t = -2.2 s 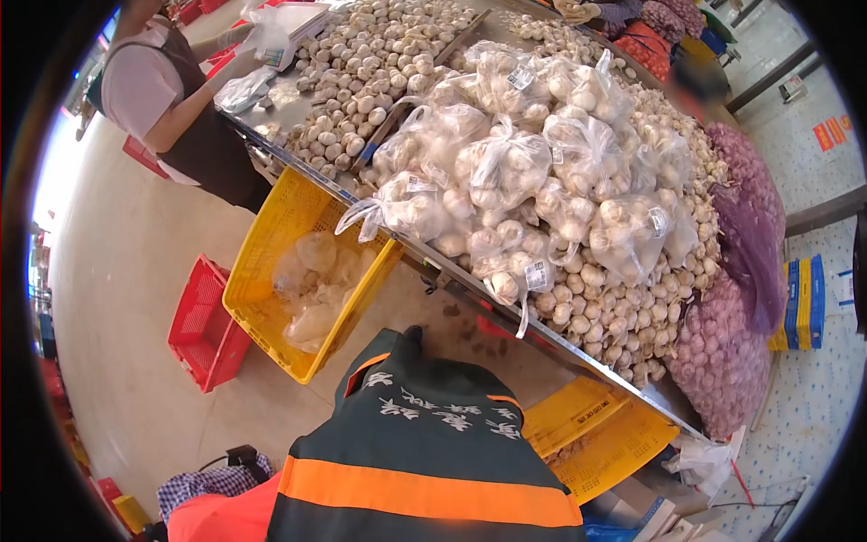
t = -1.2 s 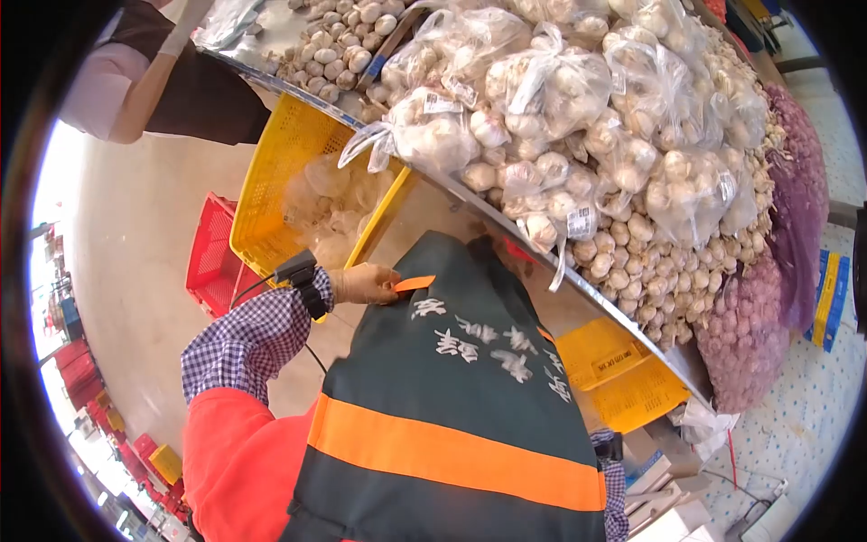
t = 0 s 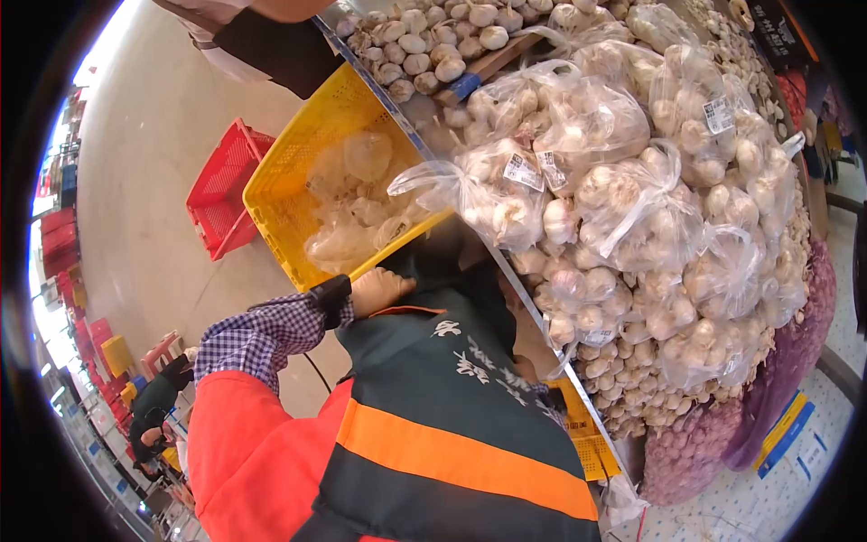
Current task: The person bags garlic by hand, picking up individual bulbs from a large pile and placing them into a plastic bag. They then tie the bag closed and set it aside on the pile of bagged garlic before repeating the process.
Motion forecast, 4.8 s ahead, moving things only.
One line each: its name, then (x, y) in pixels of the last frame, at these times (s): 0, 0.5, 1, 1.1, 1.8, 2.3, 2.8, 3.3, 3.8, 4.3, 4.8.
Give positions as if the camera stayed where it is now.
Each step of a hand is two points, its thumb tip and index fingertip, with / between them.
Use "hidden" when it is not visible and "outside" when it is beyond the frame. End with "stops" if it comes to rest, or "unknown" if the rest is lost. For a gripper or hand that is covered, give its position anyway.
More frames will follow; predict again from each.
clear plastic bag of garlic with label: (499, 196) (499, 196) (499, 196) (499, 196) (499, 196) (506, 187) (543, 204) (504, 175) (511, 150) stops
knotted clear plastic bag of garlic: (637, 214) (637, 214) (637, 214) (637, 214) (637, 214) (637, 214) (637, 214) (638, 202) (647, 209) (653, 231) (597, 198)
left hand: (393, 301)/(406, 293) (410, 274)/(409, 270) (482, 333)/(494, 333) (485, 334)/(489, 333) (507, 322)/(511, 318) (511, 245)/(541, 211) (595, 161)/(609, 157) (531, 133)/(535, 127) (609, 262)/(646, 229) (670, 186)/(676, 189) (577, 175)/(569, 169)
right hand: (501, 359)/(509, 355) (523, 386)/(534, 376) (565, 400)/(565, 372) (540, 403)/(535, 378) (549, 369)/(547, 359) (573, 368)/(580, 349) (625, 272)/(648, 244) (615, 227)/(664, 197) (701, 191)/(701, 192) (677, 289)/(693, 268) (604, 224)/(620, 221)

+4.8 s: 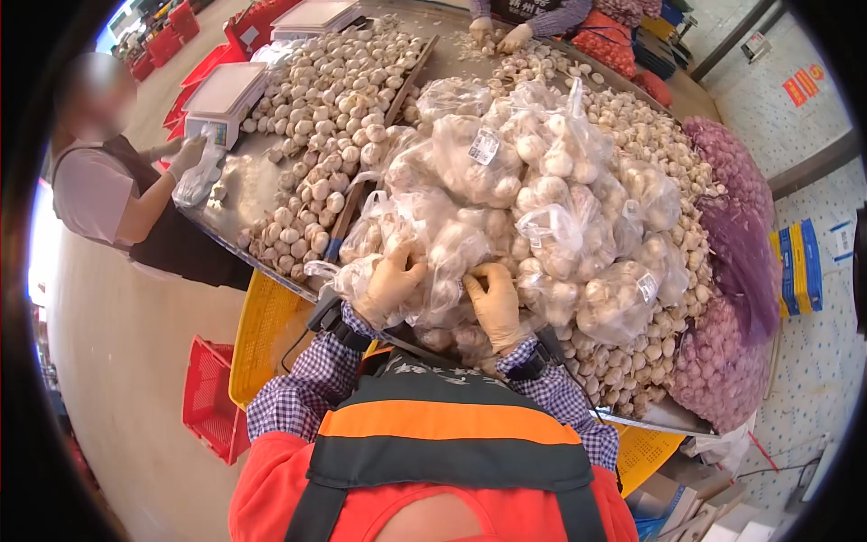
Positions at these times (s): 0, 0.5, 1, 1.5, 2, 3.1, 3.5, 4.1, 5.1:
knotted clear plastic bag of garlic: (447, 268) (459, 256) (460, 256) (441, 272) (442, 269) (434, 262) (426, 272) (467, 271) (427, 258)
handful of white garlic bulbs: hidden hidden hidden hidden hidden (486, 242) (399, 246) hidden hidden
left hand: (420, 265)/(414, 264) (458, 284)/(455, 265) (457, 272)/(450, 269) (405, 220)/(399, 212) (434, 305)/(439, 282) (412, 239)/(427, 232) (392, 227)/(402, 220) (457, 265)/(471, 242) (435, 227)/(442, 227)
right hand: (456, 282)/(470, 271) (488, 247)/(483, 252) (459, 266)/(476, 257) (489, 272)/(500, 272) (495, 265)/(505, 247) (478, 250)/(488, 240) (429, 271)/(448, 229) (492, 246)/(495, 239) (476, 271)/(495, 249)

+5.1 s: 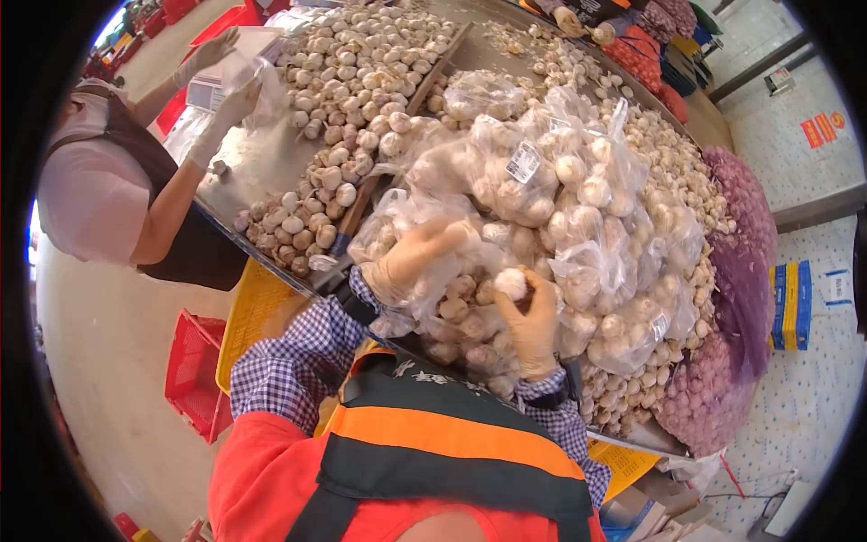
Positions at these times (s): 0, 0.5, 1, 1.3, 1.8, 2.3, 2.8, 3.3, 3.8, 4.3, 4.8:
knotted clear plastic bag of garlic: (454, 282) (452, 293) (463, 298) (486, 295) (481, 307) (465, 318) (467, 323) (450, 286) (455, 290) (467, 293) (493, 278)
handful of white garlic bulbs: (511, 283) (466, 254) (326, 142) hidden hidden hidden hidden hidden hidden hidden hidden
handful of garlic bulbs with stem: hidden hidden hidden hidden hidden (501, 311) (490, 292) (378, 186) hidden hidden hidden
garlic bulb with stem: hidden hidden hidden hidden hidden hidden hidden hidden hidden (469, 308) (493, 316)
left hand: (464, 247)/(469, 244) (418, 223)/(455, 232) (349, 150)/(365, 145) (470, 305)/(481, 290) (460, 302)/(466, 291) (455, 301)/(477, 295) (466, 308)/(486, 281) (401, 178)/(394, 169) (436, 313)/(434, 286) (429, 280)/(428, 275) (483, 254)/(504, 246)
right hand: (498, 294)/(520, 273) (503, 268)/(484, 272) (471, 322)/(479, 295) (474, 344)/(478, 330) (461, 335)/(464, 329) (514, 301)/(498, 300) (528, 292)/(510, 276) (467, 287)/(478, 249) (489, 297)/(490, 290) (467, 318)/(481, 294) (504, 290)/(477, 271)

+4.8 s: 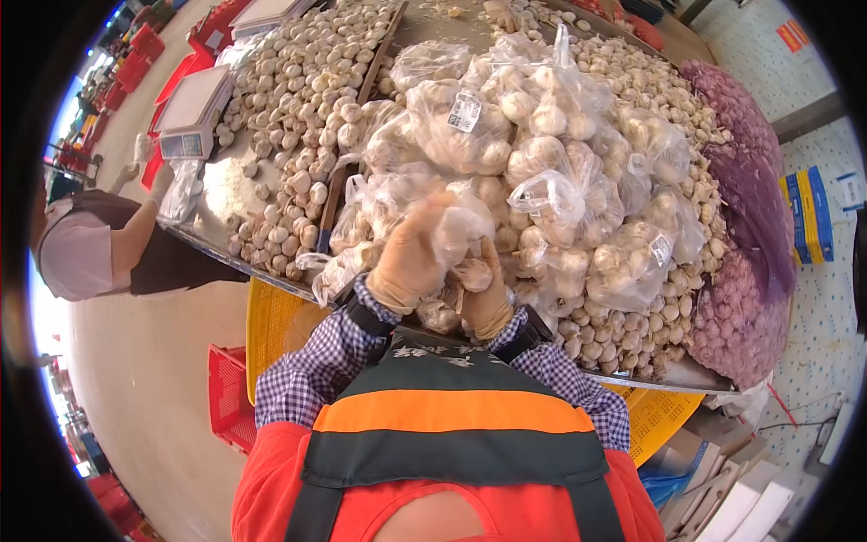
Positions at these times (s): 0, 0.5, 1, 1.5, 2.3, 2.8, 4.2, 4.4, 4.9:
clear plastic bag of garlic with label: (347, 271) (347, 271) (347, 271) (347, 271) (347, 271) (347, 271) (349, 274) (347, 272) (317, 283)
knotted clear plastic bag of garlic: (458, 233) (431, 238) (438, 255) (421, 243) (323, 139) (287, 143) (484, 199) (445, 262) (305, 372)
garlic bulb with stem: (474, 274) (479, 273) (466, 268) (425, 274) (351, 163) (322, 117) hidden hidden hidden
left hand: (432, 211)/(454, 197) (392, 213)/(390, 201) (454, 241)/(461, 204) (422, 239)/(428, 213) (286, 139)/(302, 129) (269, 138)/(279, 119) (327, 226)/(348, 229) (331, 222)/(341, 223) (296, 248)/(293, 243)
right hand: (479, 245)/(448, 232) (490, 237)/(448, 235) (479, 238)/(448, 245) (425, 240)/(403, 241) (345, 125)/(350, 128) (313, 115)/(322, 108) (531, 197)/(538, 135) (448, 281)/(441, 266) (398, 329)/(383, 303)

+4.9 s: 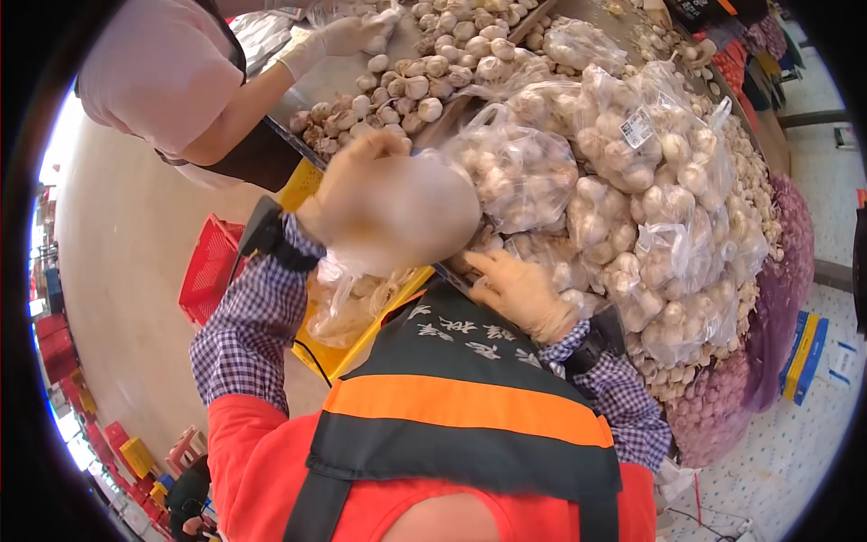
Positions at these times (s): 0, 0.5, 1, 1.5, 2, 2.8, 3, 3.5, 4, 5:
clear plastic bag of garlic with label: (413, 210) (437, 204) (421, 197) (433, 202) (472, 242) (471, 249) (471, 243) (409, 194) stops
handful of white garlic bulbs: hidden hidden hidden hidden hidden hidden hidden (426, 185) (377, 61) hidden
pair of white garlic bulbs: hidden hidden hidden hidden hidden (476, 275) (475, 272) (469, 267) (468, 260) (482, 227)
left hand: (406, 160)/(400, 152) (438, 218)/(419, 174) (447, 219)/(434, 202) (448, 215)/(445, 210) (388, 168)/(388, 161) (455, 254)/(460, 230) (451, 246)/(467, 223) (415, 193)/(428, 150) (391, 62)/(398, 59) (407, 170)/(441, 177)
right hand: (478, 294)/(472, 261) (507, 152)/(483, 152) (461, 195)/(465, 197) (455, 188)/(466, 192) (535, 243)/(551, 249) (481, 295)/(496, 258) (481, 291)/(492, 248) (475, 285)/(479, 255) (471, 273)/(471, 246) (501, 204)/(477, 192)

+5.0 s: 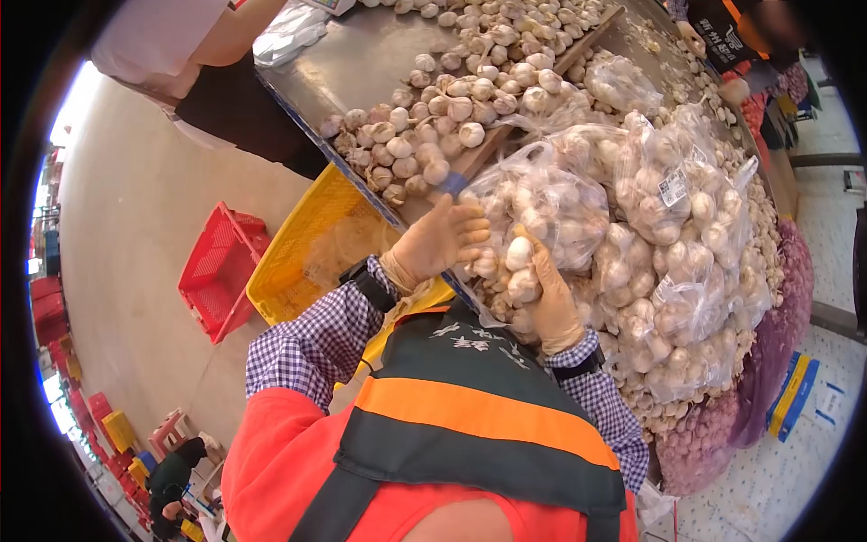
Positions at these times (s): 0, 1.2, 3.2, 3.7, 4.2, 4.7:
clear plastic bag of garlic with label: (488, 278) (512, 292) (575, 178) (536, 208) (541, 203) (562, 232)
handful of white garlic bulbs: hidden hidden hidden hidden (545, 227) (469, 116)
left hand: (451, 201)/(484, 212) (506, 249)/(507, 231) (558, 172)/(562, 159) (546, 245)/(555, 225) (554, 256)/(564, 198) (452, 93)/(491, 104)
right hand: (545, 251)/(518, 233) (542, 298)/(567, 280) (595, 202)/(606, 176) (593, 216)/(602, 207) (578, 233)/(571, 218) (591, 294)/(601, 271)

